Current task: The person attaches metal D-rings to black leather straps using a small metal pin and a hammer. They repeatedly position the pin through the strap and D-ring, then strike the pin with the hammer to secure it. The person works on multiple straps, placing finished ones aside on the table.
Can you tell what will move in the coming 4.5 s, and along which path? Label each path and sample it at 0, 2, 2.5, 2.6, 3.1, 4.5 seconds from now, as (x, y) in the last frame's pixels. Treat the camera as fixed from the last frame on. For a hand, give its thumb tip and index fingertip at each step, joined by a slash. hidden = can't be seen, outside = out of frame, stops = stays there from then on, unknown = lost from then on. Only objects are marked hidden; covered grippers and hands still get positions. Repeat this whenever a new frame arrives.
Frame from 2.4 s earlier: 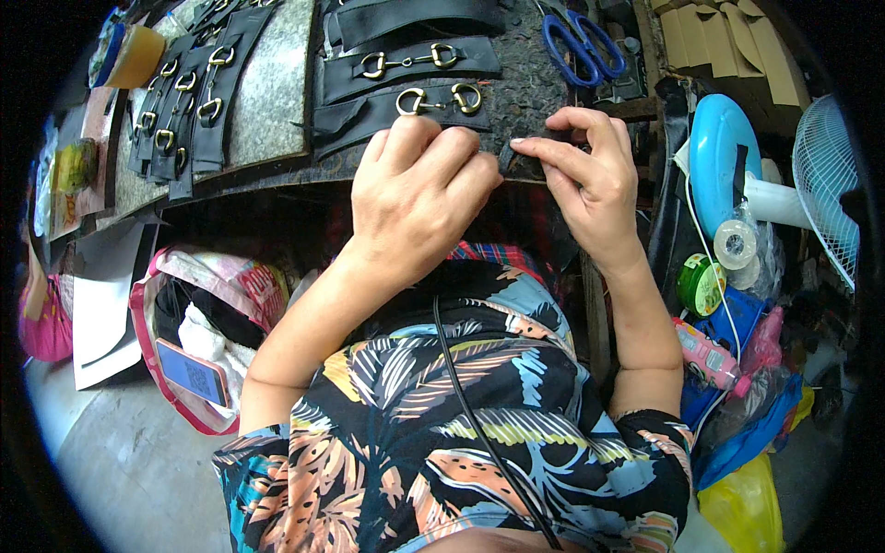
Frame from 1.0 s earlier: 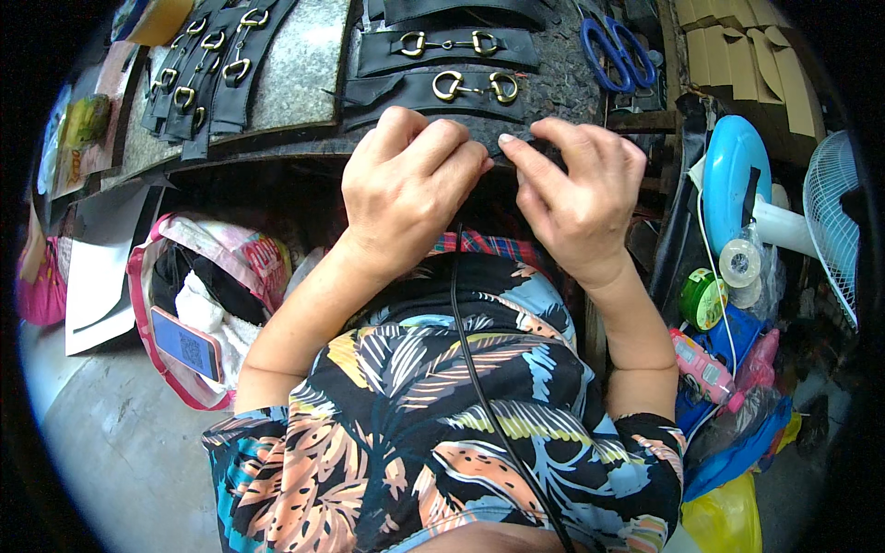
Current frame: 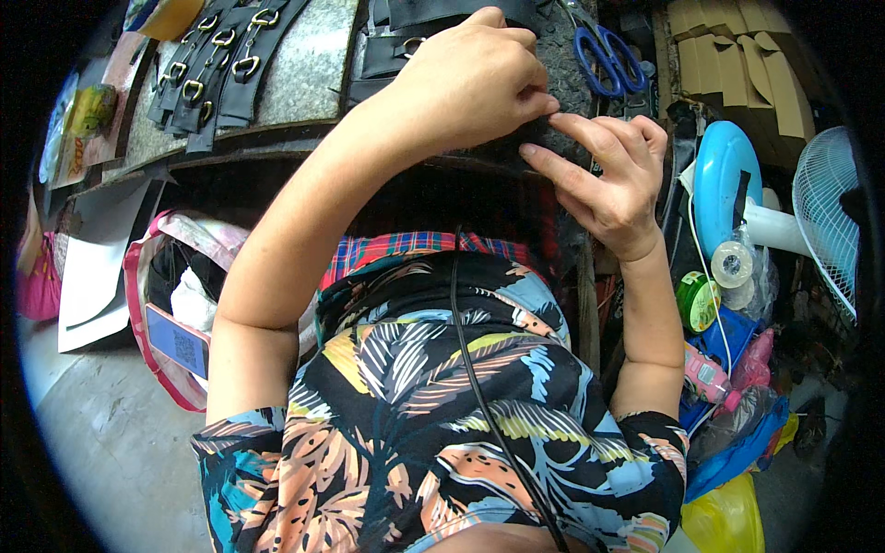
short narrow black leather strip: hidden (482, 81) (475, 68) (476, 73) (481, 84) (582, 124)
left hand: (532, 101)/(520, 94) (464, 42)/(459, 50) (469, 29)/(468, 43) (466, 31)/(468, 46) (470, 36)/(470, 53) (489, 80)/(478, 63)
right hand: (556, 176)/(529, 153) (533, 106)/(535, 57) (498, 124)/(480, 102) (497, 134)/(482, 111) (488, 154)/(496, 86) (565, 133)/(585, 114)

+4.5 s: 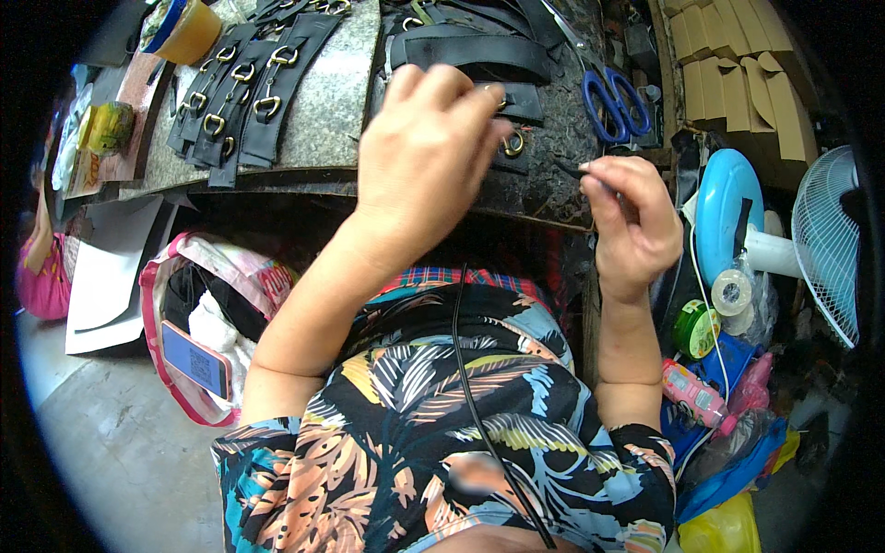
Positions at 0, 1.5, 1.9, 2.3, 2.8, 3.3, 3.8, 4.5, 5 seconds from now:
gold horsebit D-ring buckle: (510, 142) (498, 128) (490, 130) (520, 131) (515, 132) hidden hidden hidden (517, 129)
short narrow black leather strip: (586, 176) (516, 136) (512, 131) (539, 120) (547, 118) (538, 124) (533, 129) (528, 130) (555, 125)
left hand: (501, 129)/(490, 112) (499, 121)/(497, 97) (504, 105)/(498, 74) (516, 121)/(520, 109) (516, 119)/(515, 111) (517, 123)/(517, 116) (520, 128)/(520, 116) (516, 128)/(519, 115) (511, 140)/(524, 115)
right hand: (571, 183)/(590, 166) (514, 159)/(516, 142) (513, 154)/(514, 135) (538, 129)/(537, 110) (551, 124)/(563, 97) (525, 141)/(560, 104) (531, 137)/(569, 100) (526, 126)/(553, 92) (562, 119)/(566, 116)

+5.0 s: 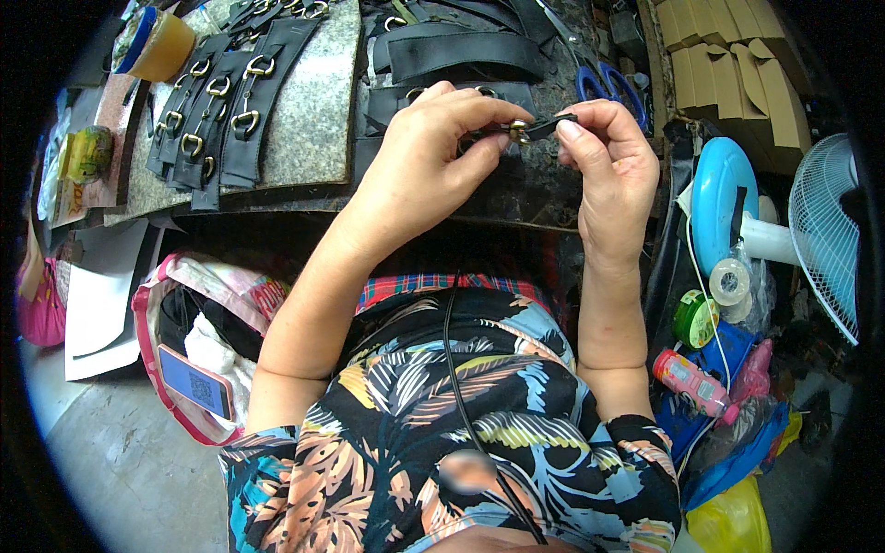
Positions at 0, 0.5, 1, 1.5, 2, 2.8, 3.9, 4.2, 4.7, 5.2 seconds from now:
gold horsebit D-ring buckle: (509, 131) (489, 135) (510, 147) (488, 140) (488, 140) (488, 140) (504, 138) (501, 135) (502, 147) (498, 157)
short narrow black leather strip: (549, 126) (542, 137) (535, 154) (541, 150) (540, 151) (536, 153) hidden hidden hidden hidden
short narrow black leather strip: hidden hidden hidden hidden hidden (574, 138) (538, 167) (540, 169) (535, 167) (521, 173)
left hand: (504, 143)/(516, 116) (512, 146)/(505, 134) (508, 166)/(504, 133) (385, 131)/(392, 111) (391, 132)/(402, 111) (449, 158)/(425, 143) (499, 146)/(507, 97) (497, 146)/(503, 90) (499, 150)/(487, 78) (493, 136)/(473, 74)
right hand: (557, 120)/(561, 116) (561, 140)/(551, 116) (537, 144)/(545, 142) (557, 150)/(562, 142) (497, 146)/(496, 121) (542, 146)/(555, 128) (524, 164)/(543, 158) (531, 172)/(544, 159) (521, 161)/(533, 148) (503, 181)/(510, 163)

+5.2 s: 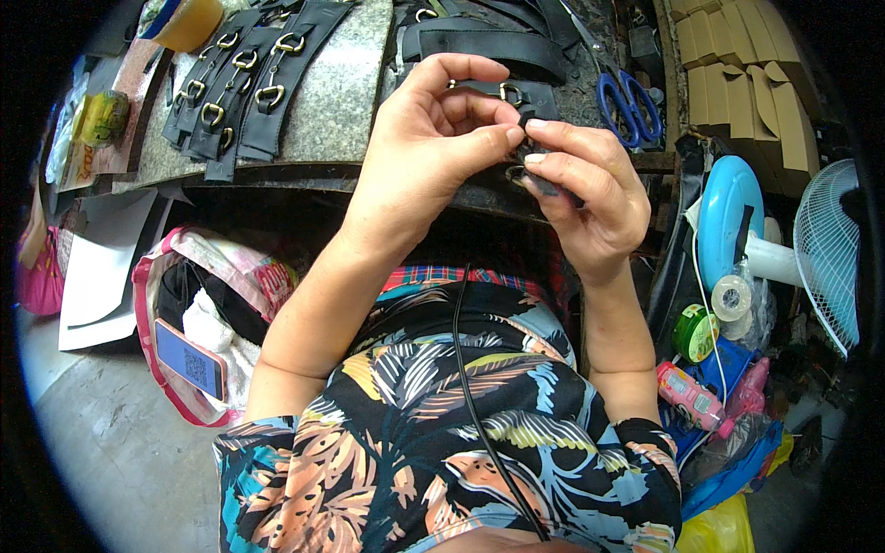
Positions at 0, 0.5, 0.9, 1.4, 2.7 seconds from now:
gold horsebit D-ring buckle: (520, 152) (516, 160) (515, 164) (515, 165) (516, 188)
short narrow black leather strip: (542, 169) (539, 137) (536, 137) (531, 140) hidden
left hand: (517, 131)/(501, 70) (522, 140)/(510, 72) (522, 142)/(511, 81) (511, 147)/(516, 89) (443, 202)/(463, 179)
right hand: (523, 175)/(533, 157) (526, 154)/(542, 150) (528, 149)/(540, 145) (522, 148)/(540, 149) (544, 194)/(544, 162)

